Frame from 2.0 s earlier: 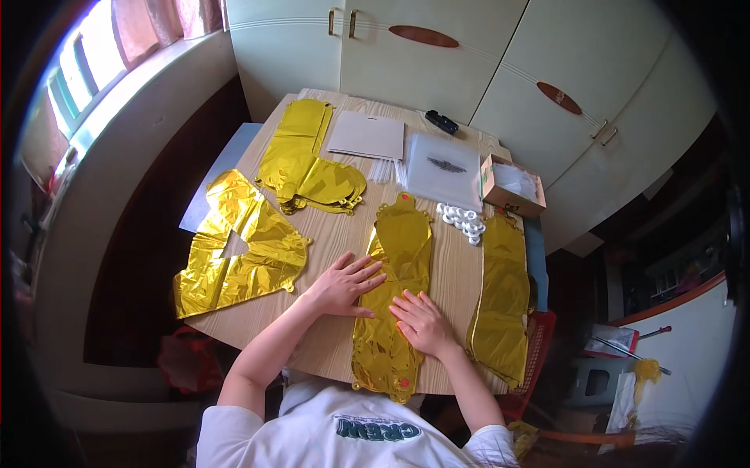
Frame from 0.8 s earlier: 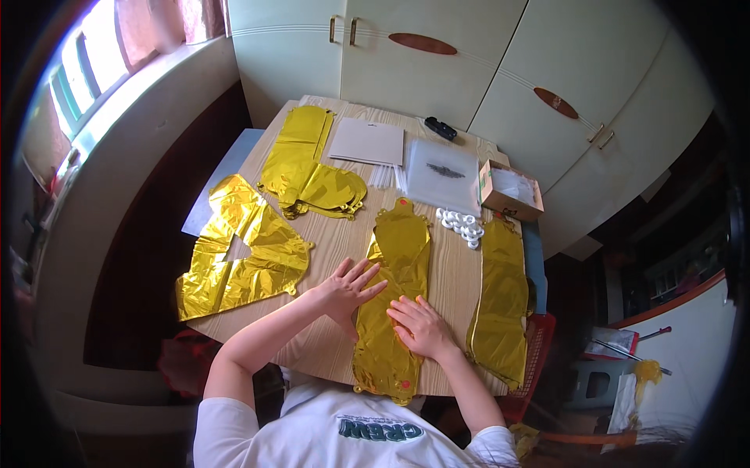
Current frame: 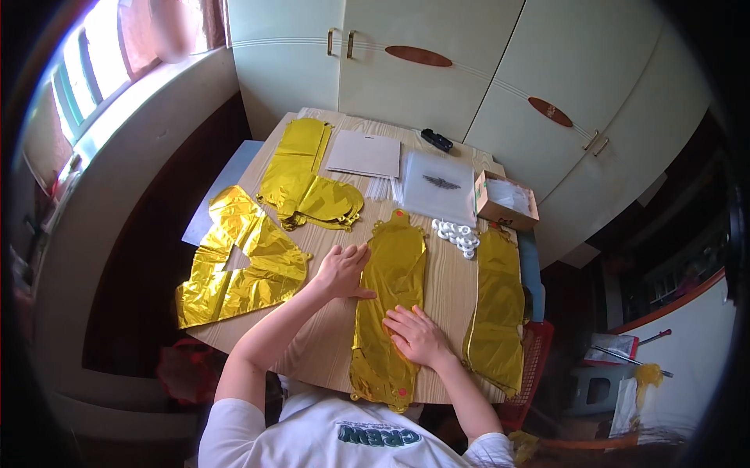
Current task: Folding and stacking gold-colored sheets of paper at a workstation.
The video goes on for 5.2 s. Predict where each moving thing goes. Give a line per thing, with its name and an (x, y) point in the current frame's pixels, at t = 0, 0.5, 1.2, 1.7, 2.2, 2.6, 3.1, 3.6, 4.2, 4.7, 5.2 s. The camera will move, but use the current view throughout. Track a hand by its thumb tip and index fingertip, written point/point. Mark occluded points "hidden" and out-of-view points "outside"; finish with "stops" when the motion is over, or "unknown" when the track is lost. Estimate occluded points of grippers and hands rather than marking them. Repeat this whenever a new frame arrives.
left hand: (374, 296)/(365, 250) (375, 316)/(379, 267) (369, 319)/(380, 266) unknown
right hand: (394, 336)/(387, 320) (393, 336)/(386, 318) (391, 338)/(385, 313) (396, 334)/(387, 319) (396, 333)/(390, 317) (392, 347)/(388, 321) (392, 352)/(388, 324) (376, 348)/(375, 322) (370, 351)/(365, 322) stops

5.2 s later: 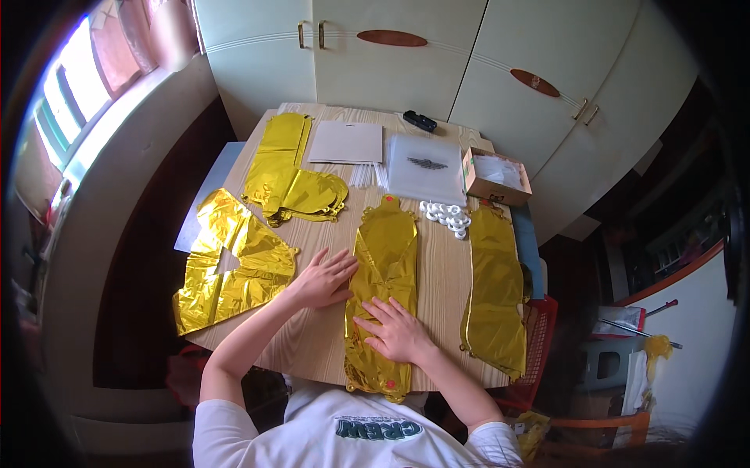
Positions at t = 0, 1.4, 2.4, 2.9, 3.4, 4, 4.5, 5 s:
left hand: (352, 294)/(356, 261) (353, 321)/(358, 289) (364, 261)/(367, 228) (366, 274)/(367, 226) (367, 276)/(366, 227) (366, 280)/(368, 237) (361, 286)/(369, 251) (354, 306)/(366, 269)
right hand: (367, 340)/(356, 317) (366, 344)/(356, 320) (365, 344)/(355, 319) (358, 330)/(353, 305) (355, 339)/(341, 327) (358, 345)/(345, 324) stops

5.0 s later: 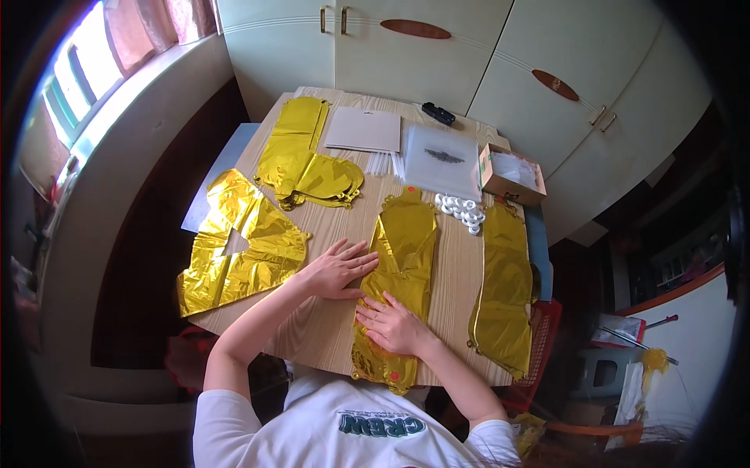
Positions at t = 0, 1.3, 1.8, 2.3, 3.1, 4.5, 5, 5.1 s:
right hand: (369, 334)/(358, 316) (391, 314)/(381, 298) (391, 315)/(382, 299) unknown

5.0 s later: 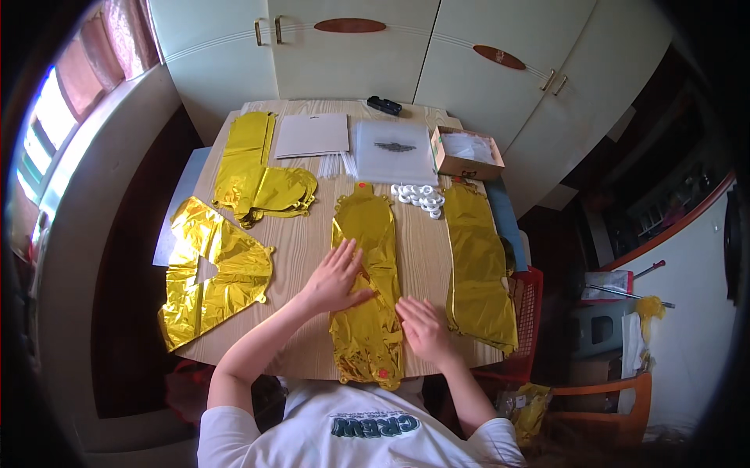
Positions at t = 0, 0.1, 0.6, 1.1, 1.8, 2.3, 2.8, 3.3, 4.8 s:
long gold foil balloon with red dots: (366, 283) (365, 283) (364, 282) (366, 280) (366, 282) (367, 281) (364, 280) (364, 280) (367, 314)
cardboard backing card with hang slot: (312, 135) (312, 135) (312, 135) (312, 135) (312, 135) (312, 135) (312, 135) (312, 135) (358, 233)
right hand: (399, 325)/(395, 306) (403, 314)/(398, 297) (398, 306)/(391, 292) (384, 230)/(385, 215) (384, 225)/(384, 208) (387, 265)/(389, 242) (380, 276)/(379, 252) (383, 271)/(382, 251) (421, 240)/(421, 228)

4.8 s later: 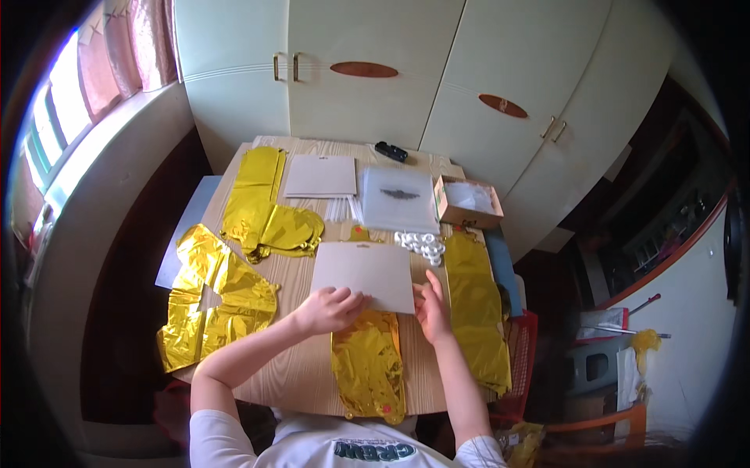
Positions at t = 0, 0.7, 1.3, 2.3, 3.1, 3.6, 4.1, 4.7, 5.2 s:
cardboard backing card with hang slot: (362, 276) (362, 312) stops
left hand: (351, 303)/(366, 292) (353, 335)/(364, 314) (352, 332)/(363, 313) unknown
right hand: (423, 286)/(423, 274) (395, 328)/(397, 312) (389, 331)/(387, 316) stops

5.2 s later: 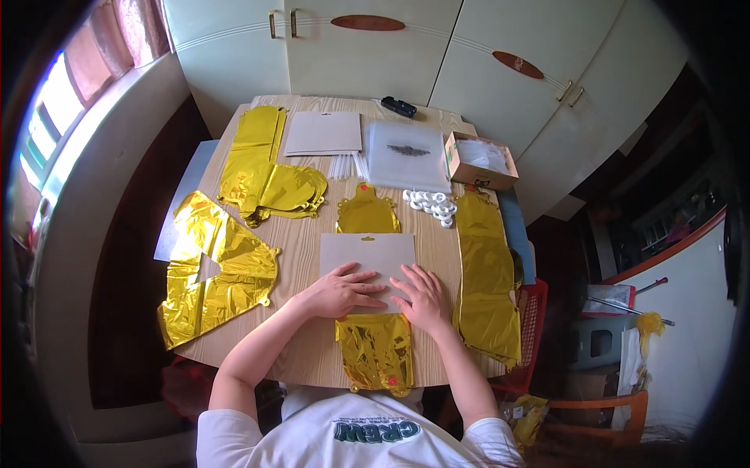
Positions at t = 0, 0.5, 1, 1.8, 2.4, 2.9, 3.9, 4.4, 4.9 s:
long gold foil balloon with red dots: (373, 321) (373, 321) (375, 321) (374, 319) (374, 319) (374, 319) (370, 277) stops
left hand: (356, 309)/(384, 305) (358, 309)/(385, 306) (360, 313)/(385, 306) (361, 312)/(385, 306) (358, 307)/(386, 305) (360, 307)/(386, 305) (368, 302)/(383, 279) (363, 305)/(375, 286) (338, 314)/(344, 297)
right hand: (393, 297)/(394, 278) (392, 312)/(393, 284) (403, 387)/(392, 375) (400, 367)/(390, 353) (413, 312)/(403, 302) (413, 334)/(400, 315) (398, 266)/(405, 242) (386, 313)/(409, 258) (389, 306)/(411, 259)

